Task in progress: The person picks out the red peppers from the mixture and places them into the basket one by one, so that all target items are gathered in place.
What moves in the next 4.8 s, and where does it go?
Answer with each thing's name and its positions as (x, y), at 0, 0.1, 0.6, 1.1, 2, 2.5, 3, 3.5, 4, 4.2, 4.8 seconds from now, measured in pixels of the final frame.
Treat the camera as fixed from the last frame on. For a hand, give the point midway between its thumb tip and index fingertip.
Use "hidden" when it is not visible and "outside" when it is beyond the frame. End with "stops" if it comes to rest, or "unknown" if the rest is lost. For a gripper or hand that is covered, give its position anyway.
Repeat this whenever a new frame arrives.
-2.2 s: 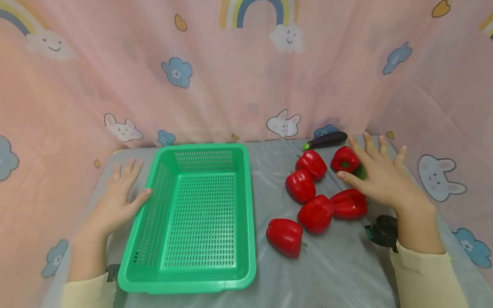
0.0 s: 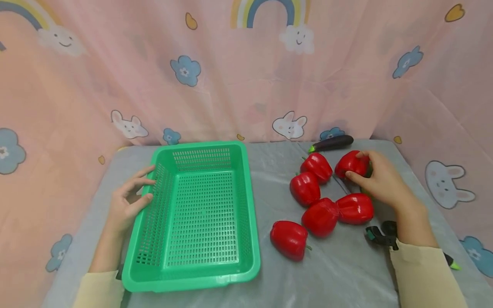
red bell pepper: (352, 165) (351, 165) (343, 158) (321, 152) (266, 156) (236, 154) (219, 150) (200, 148) (181, 155) (178, 158) (177, 167)
right hand: (361, 166) (361, 165) (350, 159) (328, 153) (274, 158) (245, 156) (228, 151) (208, 149) (190, 154) (187, 157) (186, 167)

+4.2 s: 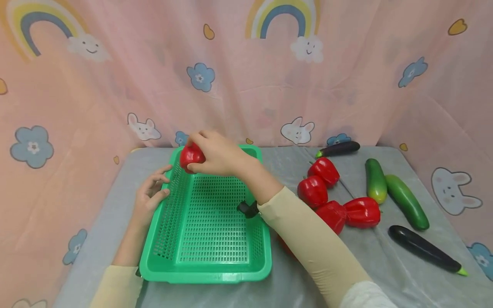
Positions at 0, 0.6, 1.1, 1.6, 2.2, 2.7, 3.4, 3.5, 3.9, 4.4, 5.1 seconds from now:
red bell pepper: (193, 158) (190, 167) (190, 171) (191, 176) (193, 179) stops
right hand: (201, 158) (199, 167) (199, 170) (200, 174) (201, 177) (202, 178) (202, 172) (201, 169) (197, 165) (207, 155) (252, 140)

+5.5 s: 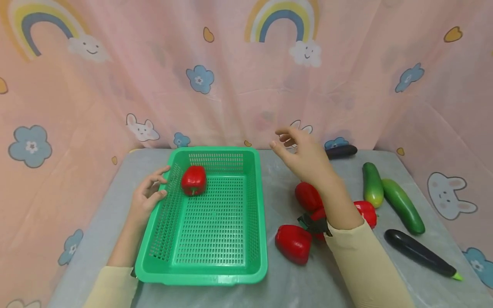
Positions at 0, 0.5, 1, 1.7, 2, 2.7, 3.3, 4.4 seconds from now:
right hand: (283, 140) (318, 147) (326, 160) (333, 171) (329, 175) stops

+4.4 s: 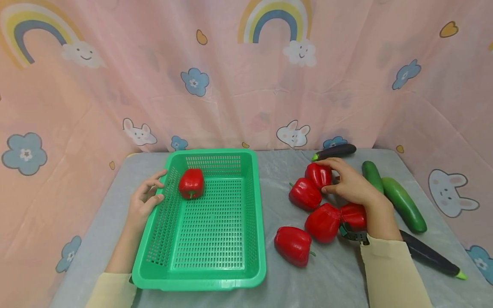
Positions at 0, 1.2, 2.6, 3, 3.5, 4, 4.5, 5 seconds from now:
red bell pepper: (319, 175) (313, 164) (257, 154) (240, 153) (224, 153) (210, 155) (205, 159) (202, 164)
right hand: (328, 177) (325, 166) (268, 156) (251, 154) (234, 153) (221, 153) (215, 158) (211, 161)

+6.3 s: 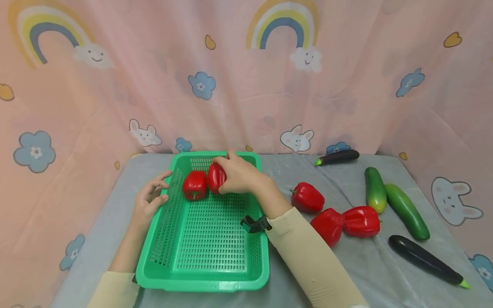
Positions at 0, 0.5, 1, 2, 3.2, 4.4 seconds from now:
right hand: (227, 175) (226, 181) (224, 183) (223, 175) (222, 170) (272, 176)

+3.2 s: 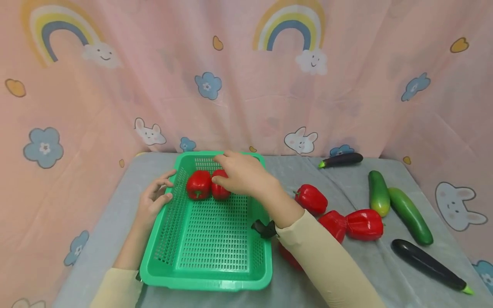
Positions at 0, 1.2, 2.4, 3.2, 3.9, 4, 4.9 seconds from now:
red bell pepper: (311, 199) (311, 199) (311, 199) (310, 199) (309, 200) (309, 200) (305, 191)
right hand: (226, 170) (276, 177) (315, 184) (316, 195) (314, 199) (313, 198) (312, 188)

